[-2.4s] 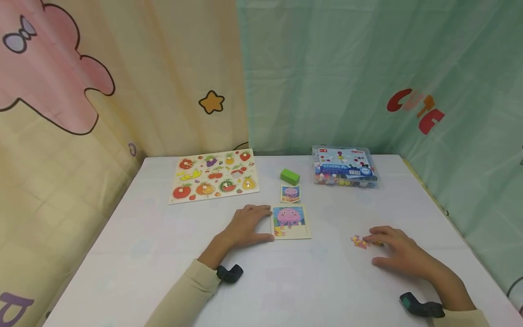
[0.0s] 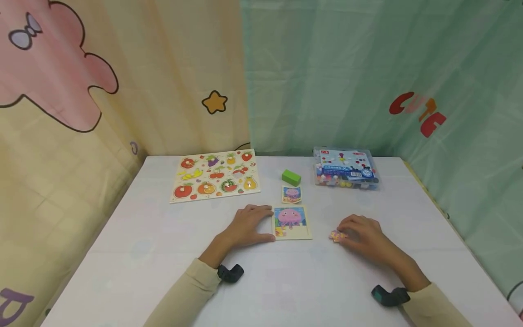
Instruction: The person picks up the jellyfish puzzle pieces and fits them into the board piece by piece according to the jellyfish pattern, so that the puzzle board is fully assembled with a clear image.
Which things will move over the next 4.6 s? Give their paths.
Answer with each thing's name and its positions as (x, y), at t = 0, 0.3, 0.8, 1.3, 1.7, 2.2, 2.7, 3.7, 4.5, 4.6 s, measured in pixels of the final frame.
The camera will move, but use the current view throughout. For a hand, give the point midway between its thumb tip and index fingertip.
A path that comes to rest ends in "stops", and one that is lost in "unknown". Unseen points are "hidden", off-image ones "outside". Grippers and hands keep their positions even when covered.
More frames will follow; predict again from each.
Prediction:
pink and orange jigsaw piece: (337, 236) (301, 226) (289, 229) stops
right hand: (337, 238) (302, 229) (291, 232) (289, 234) (289, 234) (288, 234) (286, 231) (346, 231) (379, 245) (379, 245)

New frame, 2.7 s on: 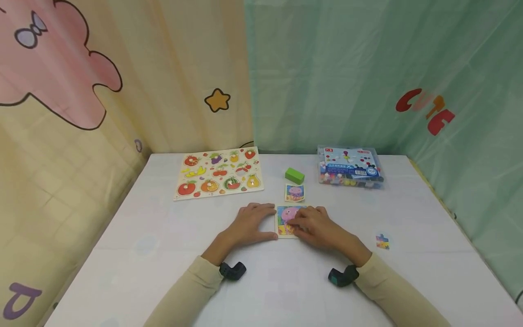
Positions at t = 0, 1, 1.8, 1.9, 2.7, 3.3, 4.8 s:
blue and yellow jigsaw piece: (382, 241) hidden (382, 241) (382, 241) (380, 237) (344, 224) (305, 229)
right hand: (289, 230) (349, 230) (383, 245) (383, 245) (382, 241) (345, 228) (303, 230)

